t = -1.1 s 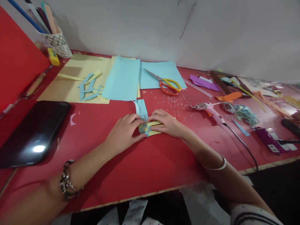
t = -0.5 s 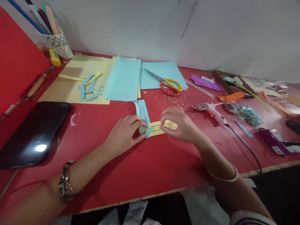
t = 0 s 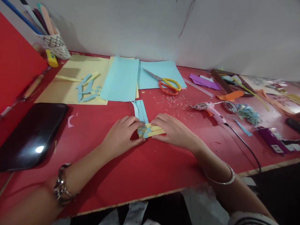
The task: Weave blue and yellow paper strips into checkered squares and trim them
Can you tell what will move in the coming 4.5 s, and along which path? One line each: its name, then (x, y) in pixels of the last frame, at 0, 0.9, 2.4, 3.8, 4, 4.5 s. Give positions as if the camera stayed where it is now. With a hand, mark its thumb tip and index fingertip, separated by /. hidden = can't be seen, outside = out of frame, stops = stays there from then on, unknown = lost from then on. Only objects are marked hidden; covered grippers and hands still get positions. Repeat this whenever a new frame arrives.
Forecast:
left hand: (143, 137)/(143, 127) (143, 134)/(141, 136) (145, 135)/(142, 131) stops
right hand: (152, 136)/(151, 129) (160, 129)/(160, 129) (157, 127)/(150, 128) (150, 136)/(145, 126) (150, 136)/(146, 127) (151, 132)/(144, 126)

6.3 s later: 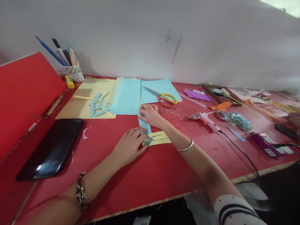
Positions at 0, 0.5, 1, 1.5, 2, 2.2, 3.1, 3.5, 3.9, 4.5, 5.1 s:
left hand: (145, 144)/(146, 141) (146, 144)/(146, 141) (146, 144)/(146, 141) (145, 144)/(146, 139) (145, 144)/(147, 140) (145, 144)/(146, 140) (146, 143)/(151, 139) (146, 143)/(151, 139) (145, 143)/(151, 137) (145, 144)/(150, 137) (146, 145)/(149, 137)
right hand: (140, 116)/(140, 118) (143, 118)/(141, 111) (148, 116)/(144, 112) (153, 124)/(149, 117) (151, 121)/(150, 123) (148, 124)/(147, 122) (154, 120)/(149, 113) (156, 121)/(151, 113) (155, 123)/(148, 116) (155, 132)/(150, 131) (156, 146)/(154, 137)

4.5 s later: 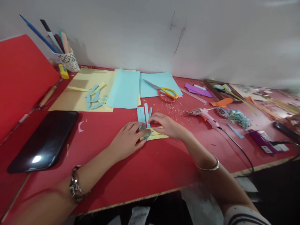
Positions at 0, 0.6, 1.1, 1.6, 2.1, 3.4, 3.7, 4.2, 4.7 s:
left hand: (143, 138)/(148, 132) (144, 139)/(147, 131) (144, 140)/(146, 131) (144, 140)/(141, 136) (144, 139)/(141, 137) (147, 138)/(143, 141) (151, 140)/(143, 141) (154, 138)/(144, 140) (147, 132)/(141, 142)
right hand: (154, 127)/(148, 125) (154, 140)/(153, 132) (152, 136)/(147, 131) (154, 140)/(148, 131) (151, 140)/(146, 132) (163, 130)/(151, 128) (161, 136)/(157, 137) (162, 128)/(161, 134) (196, 115)/(193, 114)

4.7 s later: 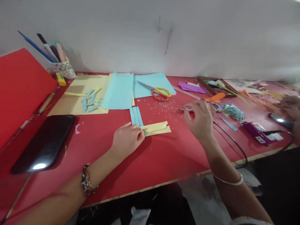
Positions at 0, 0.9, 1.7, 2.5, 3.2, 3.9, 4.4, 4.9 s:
pink hot glue gun: (192, 111) (194, 106) (167, 122) (169, 123) (179, 122) (191, 121) (196, 121) (194, 109)
right hand: (186, 111)/(183, 110) (192, 118)/(194, 112) (167, 131)/(169, 122) (172, 130)/(172, 123) (185, 130)/(183, 123) (194, 130)/(194, 124) (198, 129)/(199, 124) (192, 115)/(195, 113)

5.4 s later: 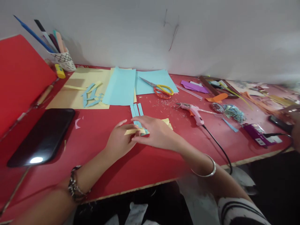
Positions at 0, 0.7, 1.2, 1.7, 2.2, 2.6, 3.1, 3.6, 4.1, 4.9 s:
right hand: (135, 136)/(131, 123) (164, 122)/(162, 123) (169, 125)/(165, 126) (169, 127)/(165, 125) (169, 127)/(164, 125) (169, 127)/(165, 127) (171, 126)/(168, 127) (165, 131)/(159, 130) (154, 138)/(147, 136) (163, 136)/(158, 134)

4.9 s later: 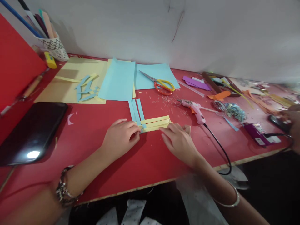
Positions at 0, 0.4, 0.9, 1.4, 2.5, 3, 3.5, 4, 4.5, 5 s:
left hand: (136, 130)/(139, 133) (136, 130)/(138, 134) (136, 130)/(138, 134) (136, 133)/(138, 135) (147, 126)/(138, 132) (144, 126)/(139, 131) (142, 126)/(141, 127) (142, 127)/(141, 129) stops
right hand: (163, 134)/(158, 131) (169, 134)/(164, 128) (173, 132)/(167, 126) (166, 123)/(161, 121) (150, 126)/(146, 128) (163, 121)/(156, 118) (160, 121)/(158, 121) (165, 120)/(158, 121) (170, 113)/(161, 116) (163, 111)/(158, 114)

